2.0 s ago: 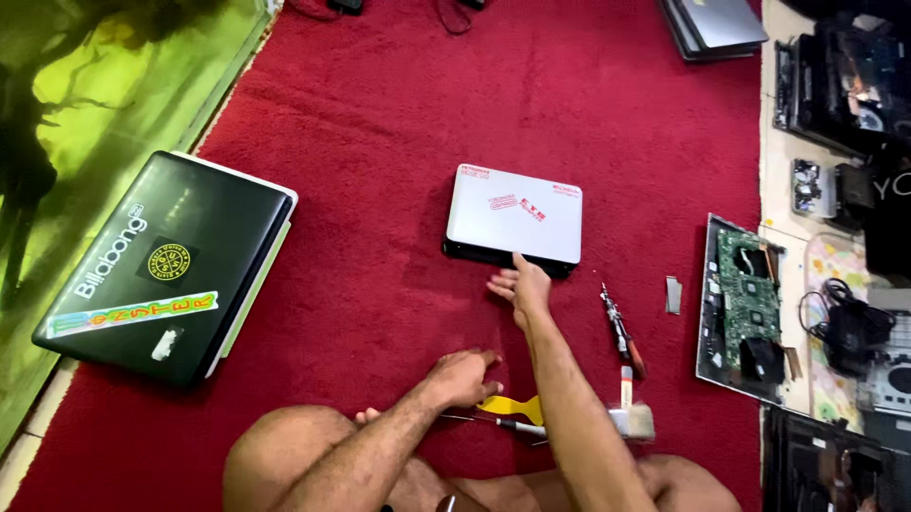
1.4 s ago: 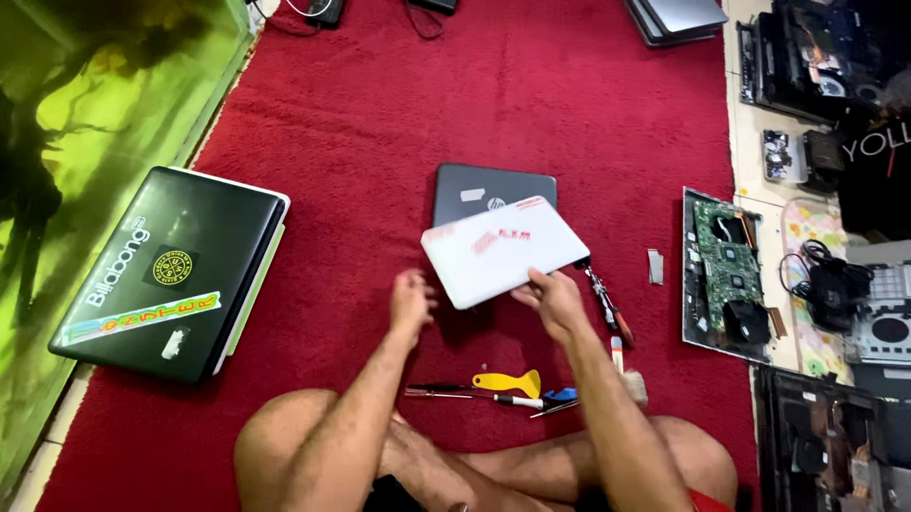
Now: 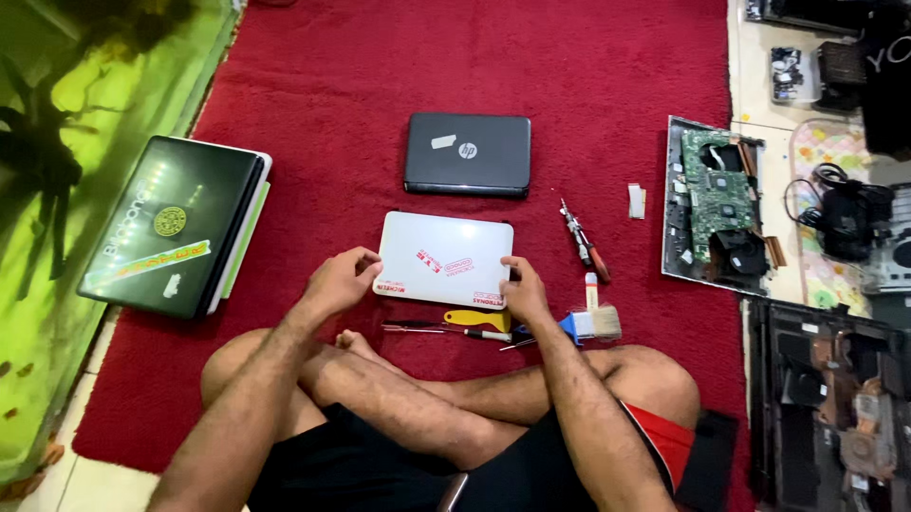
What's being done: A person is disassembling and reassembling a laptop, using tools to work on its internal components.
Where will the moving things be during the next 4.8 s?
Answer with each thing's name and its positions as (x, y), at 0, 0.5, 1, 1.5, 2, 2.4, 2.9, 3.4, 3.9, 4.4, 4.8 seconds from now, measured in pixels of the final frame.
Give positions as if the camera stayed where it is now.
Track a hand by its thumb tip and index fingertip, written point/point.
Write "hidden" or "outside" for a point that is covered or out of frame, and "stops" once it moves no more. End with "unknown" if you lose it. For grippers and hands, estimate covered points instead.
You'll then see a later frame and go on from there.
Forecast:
small white-lidded laptop: (444, 260) (453, 242) (450, 279) (466, 255) (454, 252) (453, 253) (456, 270) (463, 282) (462, 264) stops
laptop bottom cover with silver lining and orange strip: hidden hidden (451, 273) (469, 266) (466, 263) (463, 260) (459, 256) (353, 187) (335, 219) (345, 221) (342, 231)
left hand: (378, 268)/(378, 261) (392, 259)/(386, 232) (388, 232)/(388, 247) (385, 227)/(416, 266) (420, 249)/(411, 230) (419, 249)/(412, 230) (423, 254)/(425, 247) (291, 207)/(297, 204) (328, 238)/(304, 220) (375, 283)/(318, 234) (423, 292)/(399, 264)
right hand: (501, 285)/(502, 259) (526, 275)/(517, 239) (517, 249)/(514, 271) (543, 252)/(527, 265) (489, 232)/(491, 222) (445, 249)/(449, 232) (441, 277)/(453, 259) (472, 307)/(451, 287) (449, 307)/(448, 272) (511, 313)/(527, 262) (509, 284)/(527, 253)

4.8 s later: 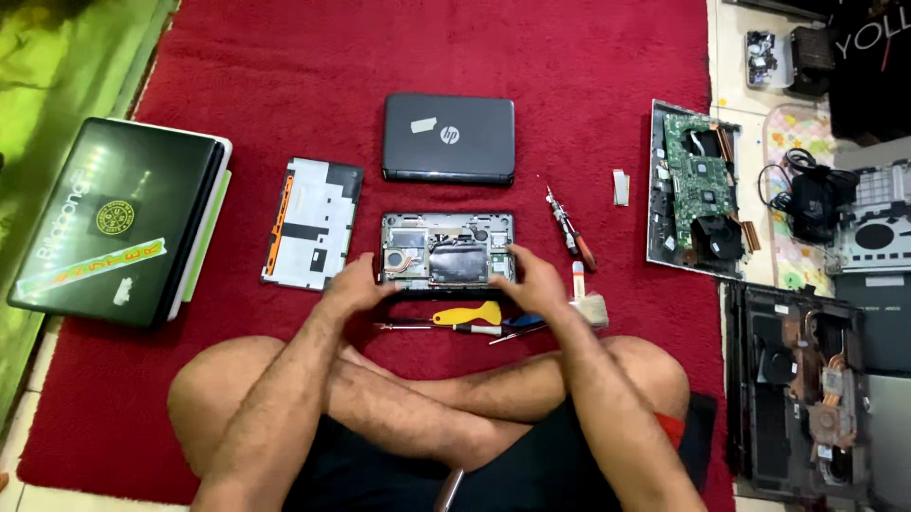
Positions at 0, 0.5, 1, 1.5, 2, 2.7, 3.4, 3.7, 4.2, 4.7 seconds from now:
silver and black precision screwdriver: (561, 223) (553, 214) (535, 205) (450, 237) (443, 237) (423, 221) stops
left hand: (403, 289)/(375, 259) (401, 286)/(375, 254) (399, 282)/(373, 255) (415, 262)/(420, 242) (418, 266)/(419, 246) (394, 234)/(402, 222) (366, 214)/(380, 200) (367, 213)/(379, 201) (395, 231)/(402, 226) (413, 248)/(420, 244)
right hand: (492, 279)/(509, 245) (557, 226)/(561, 218) (540, 228)/(538, 193) (453, 240)/(455, 238) (445, 240)/(449, 236) (431, 229)/(436, 232) (431, 236)/(430, 228) (437, 237)/(421, 227) (426, 243)/(426, 227) (429, 230)/(427, 222)

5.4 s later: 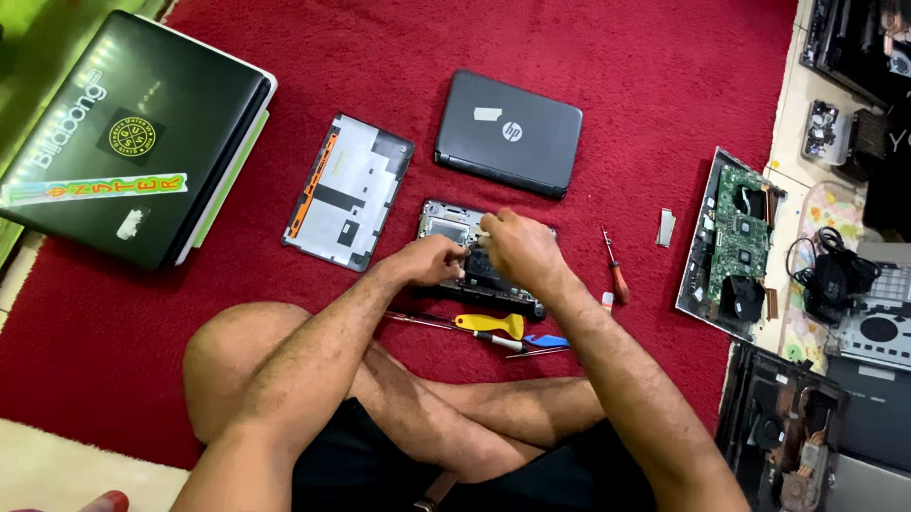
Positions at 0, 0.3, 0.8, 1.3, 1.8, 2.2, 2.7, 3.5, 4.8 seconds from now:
silver and black precision screwdriver: (483, 235) (478, 233) (488, 230) (549, 234) (567, 269) (568, 273) (547, 268) stops
left hand: (462, 275)/(463, 270) (460, 284)/(458, 276) (459, 246)/(466, 236) (431, 203)/(421, 217) (368, 199)/(367, 209) (365, 195)/(369, 202) (359, 197)/(364, 200) (370, 212)/(371, 212) (487, 266)/(495, 259)
right hand: (486, 246)/(490, 236) (479, 237)/(483, 225) (488, 233)/(489, 225) (543, 236)/(545, 230) (562, 268)/(564, 264) (561, 273)/(563, 269) (546, 276)/(539, 274) (541, 269)/(555, 267) (551, 274)/(549, 261)

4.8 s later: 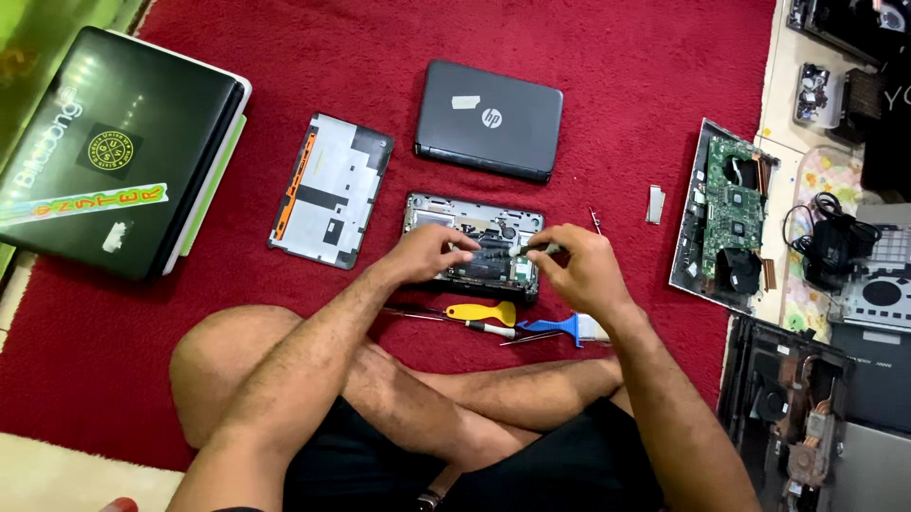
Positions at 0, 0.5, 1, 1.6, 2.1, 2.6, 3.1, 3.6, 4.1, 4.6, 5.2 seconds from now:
silver and black precision screwdriver: (532, 250) (507, 256) (501, 263) (476, 267) (452, 256) (456, 257) (458, 260) (457, 262) (456, 266) (460, 264) (514, 223)
left hand: (470, 255)/(478, 248) (454, 241)/(456, 239) (433, 241)/(431, 244) (361, 191)/(366, 204) (349, 218)/(356, 220) (373, 188)/(366, 196) (428, 232)/(430, 232) (442, 259)/(444, 257) (443, 273)/(449, 269) (447, 278)/(452, 271) (408, 202)/(398, 210)
right hand: (532, 259)/(529, 245) (502, 257)/(502, 247) (495, 264)/(498, 259) (475, 271)/(478, 270) (460, 273)/(449, 268) (477, 271)/(454, 265) (462, 280)/(458, 259) (464, 271)/(458, 259) (464, 269)/(458, 266) (468, 276)/(460, 262) (495, 226)/(504, 217)

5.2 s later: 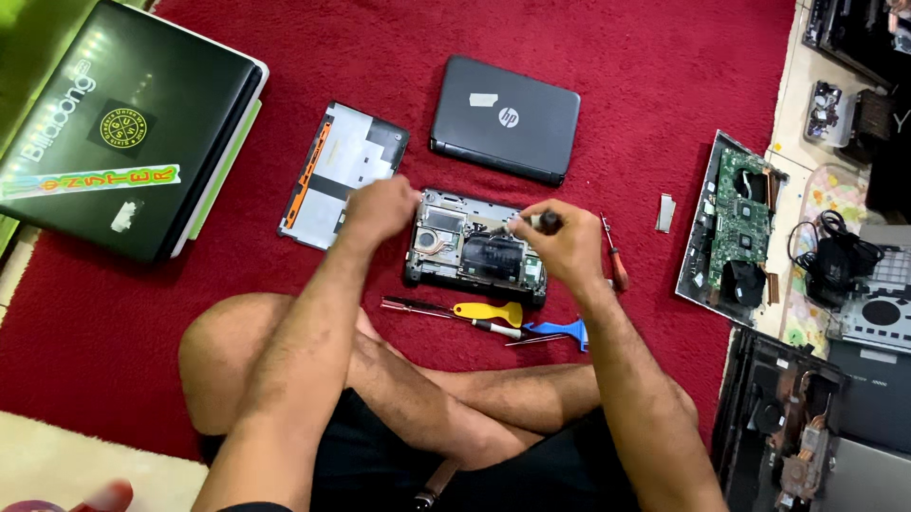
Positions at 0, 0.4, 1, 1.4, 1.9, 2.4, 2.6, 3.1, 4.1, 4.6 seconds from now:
silver and black precision screwdriver: (530, 223) (492, 230) (481, 224) (495, 232) (496, 232) (492, 227) (496, 223) (592, 241) (583, 242) (581, 242)
black drive in caddy: (491, 256) (491, 256) (491, 256) (491, 256) (491, 256) (491, 256) (491, 256) (475, 214) (349, 153) (358, 146)
left hand: (421, 197)/(410, 204) (342, 198)/(346, 195) (342, 189)/(346, 191) (329, 182)/(335, 188) (339, 199)/(333, 200) (361, 204)/(362, 211) (416, 196)/(412, 199) (459, 215)/(448, 201) (341, 155)/(329, 166) (376, 156)/(341, 142)
right hand: (510, 226)/(520, 216) (492, 236)/(486, 225) (492, 232)/(483, 221) (494, 241)/(493, 232) (492, 242)/(494, 234) (492, 238)/(491, 230) (491, 231)/(491, 223) (580, 226)/(572, 215) (567, 227)/(566, 235) (565, 229)/(566, 237)

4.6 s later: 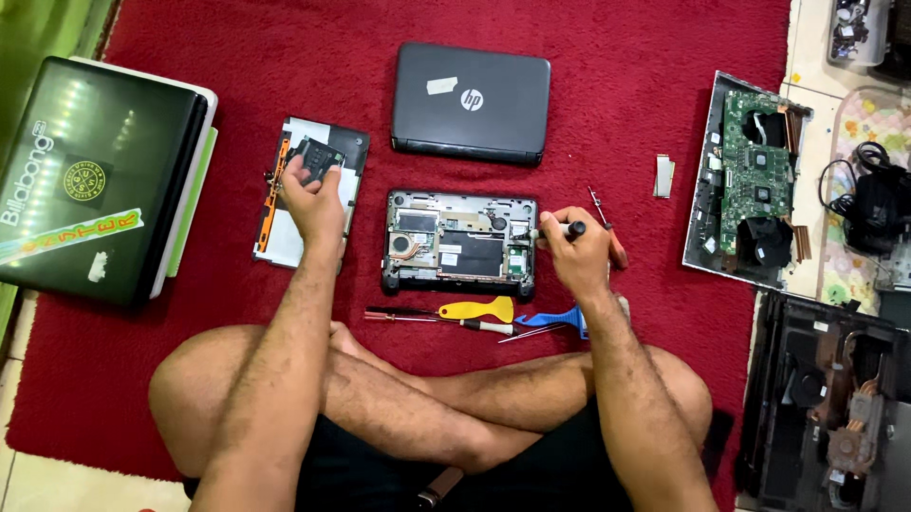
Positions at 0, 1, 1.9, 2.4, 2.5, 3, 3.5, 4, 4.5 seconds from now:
silver and black precision screwdriver: (561, 230) (537, 229) (531, 231) (533, 232) (532, 233) (515, 231) (524, 230) (521, 228) (521, 239)
left hand: (336, 170)/(299, 160) (370, 180)/(366, 158) (450, 263)/(455, 251) (451, 265)/(455, 251) (450, 265)/(455, 252) (450, 269)/(455, 253) (451, 267)/(456, 252) (452, 264)/(455, 251) (466, 256)/(475, 246)
right hand: (541, 218)/(544, 227) (521, 228)/(539, 224) (532, 234)/(535, 227) (531, 236)/(532, 229) (530, 234)/(531, 228) (520, 240)/(508, 237) (528, 245)/(524, 223) (524, 231)/(528, 224) (524, 246)/(515, 234)

